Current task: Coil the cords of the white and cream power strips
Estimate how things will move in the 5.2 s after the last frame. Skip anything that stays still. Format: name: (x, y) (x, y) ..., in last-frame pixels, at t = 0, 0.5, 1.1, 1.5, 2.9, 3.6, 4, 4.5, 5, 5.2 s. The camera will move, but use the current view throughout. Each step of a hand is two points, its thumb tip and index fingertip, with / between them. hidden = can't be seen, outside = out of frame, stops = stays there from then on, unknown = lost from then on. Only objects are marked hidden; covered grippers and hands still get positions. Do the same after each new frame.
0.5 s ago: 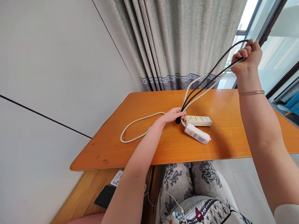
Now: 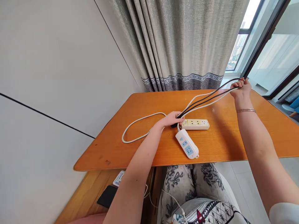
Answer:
white power strip with white cord: (187, 144) (180, 145) (182, 120) (175, 110) (189, 129) (188, 129) (189, 131) (202, 130) (206, 129) (203, 131)
cream power strip with black cord: (195, 124) (194, 124) (185, 108) (170, 101) (190, 109) (189, 110) (188, 111) (194, 114) hidden hidden
left hand: (187, 122)/(183, 120) (186, 117)/(180, 118) (168, 91)/(168, 96) (167, 88)/(165, 92) (190, 107)/(186, 107) (191, 107)/(190, 105) (190, 108)/(188, 108) (195, 105)/(190, 99) (198, 107)/(196, 113) (198, 108)/(196, 112)
right hand: (246, 74)/(244, 80) (248, 55)/(246, 61) (212, 108)/(212, 108) (211, 117)/(208, 118) (189, 103)/(187, 90) (194, 101)/(192, 93) (197, 104)/(193, 96) (195, 99)/(195, 92) (195, 97)/(194, 88) (195, 97)/(194, 88)

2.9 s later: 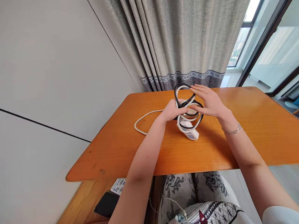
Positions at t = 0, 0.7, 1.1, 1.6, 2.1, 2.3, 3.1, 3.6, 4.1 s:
white power strip with white cord: (189, 130) (189, 130) (190, 132) (202, 131) (207, 129) (203, 131) (203, 132) (200, 129) (204, 125)
cream power strip with black cord: (191, 113) (190, 113) (188, 115) (195, 118) hidden hidden hidden hidden hidden
left hand: (190, 110)/(186, 110) (191, 110)/(190, 108) (190, 112)/(188, 111) (195, 108)/(190, 101) (199, 110)/(197, 116) (199, 111)/(196, 115) (205, 111)/(200, 111) (200, 105)/(194, 107) (203, 109)/(196, 108)
right hand: (189, 106)/(186, 91) (194, 103)/(192, 94) (198, 106)/(193, 97) (196, 101)/(195, 92) (196, 98)/(195, 89) (196, 99)/(194, 89) (196, 97)/(193, 91) (200, 99)/(196, 91) (199, 95)/(200, 90)

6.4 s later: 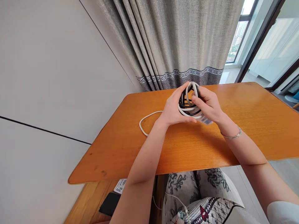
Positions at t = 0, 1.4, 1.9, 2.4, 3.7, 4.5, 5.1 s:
white power strip with white cord: (203, 118) (208, 123) (213, 108) (231, 105) (214, 122) (214, 116) (203, 121)
cream power strip with black cord: hidden hidden (196, 112) (210, 105) (206, 117) (207, 116) (191, 133)
left hand: (194, 125)/(191, 83) (196, 127)/(201, 87) (192, 99)/(193, 88) (171, 117)/(171, 113) (191, 100)/(187, 93) (216, 124)/(210, 112) (195, 116)/(194, 109)
right hand: (191, 97)/(194, 103) (225, 82)/(205, 91) (246, 71)/(231, 82) (276, 64)/(255, 75) (200, 85)/(203, 92) (244, 72)/(226, 70) (229, 80)/(218, 81)

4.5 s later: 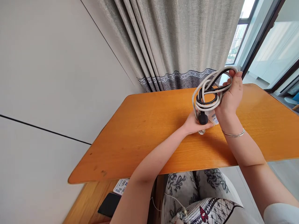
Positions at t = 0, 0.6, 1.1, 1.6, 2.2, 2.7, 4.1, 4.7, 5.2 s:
white power strip with white cord: (213, 117) (202, 122) (195, 120) (194, 120) (175, 116) (132, 116) (127, 117) stops
cream power strip with black cord: (206, 116) (190, 133) (179, 130) (180, 132) (165, 130) (107, 133) (113, 129) stops
left hand: (214, 124)/(209, 113) (194, 117)/(193, 110) (195, 115)/(182, 104) (201, 122)/(188, 110) (181, 119)/(171, 109) (139, 119)/(126, 114) (185, 116)/(185, 110) stops
right hand: (241, 74)/(225, 72) (227, 81)/(217, 82) (211, 98)/(207, 101) (208, 97)/(205, 103) (192, 104)/(197, 102) (189, 109)/(190, 107) (184, 114)/(182, 110) stops

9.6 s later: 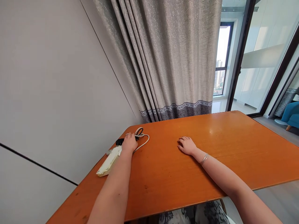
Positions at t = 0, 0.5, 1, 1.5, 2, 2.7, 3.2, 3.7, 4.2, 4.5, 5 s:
white power strip with white cord: (125, 149) (124, 154) (162, 159) (178, 165) (178, 165) (179, 165) (179, 165) (180, 167) (180, 166) (184, 166) (186, 166)
cream power strip with black cord: (109, 162) (109, 161) (140, 157) (152, 163) (153, 163) (154, 162) (154, 161) (154, 163) (154, 166) stops
left hand: (134, 142)/(134, 134) (142, 142)/(144, 141) (170, 146)/(172, 135) (184, 148)/(186, 136) (185, 149)/(190, 137) (186, 147)/(190, 137) (186, 147)/(187, 137) (186, 145)/(185, 141) (188, 144)/(186, 140) (189, 143)/(187, 138) (190, 141)/(187, 144)
right hand: (178, 146)/(177, 142) (180, 145)/(178, 142) (182, 152)/(179, 139) (188, 149)/(190, 133) (189, 150)/(190, 134) (189, 149)/(189, 137) (188, 149)/(190, 139) (189, 147)/(190, 141) (189, 145)/(190, 142) (190, 143)/(188, 143) (192, 142)/(192, 140)

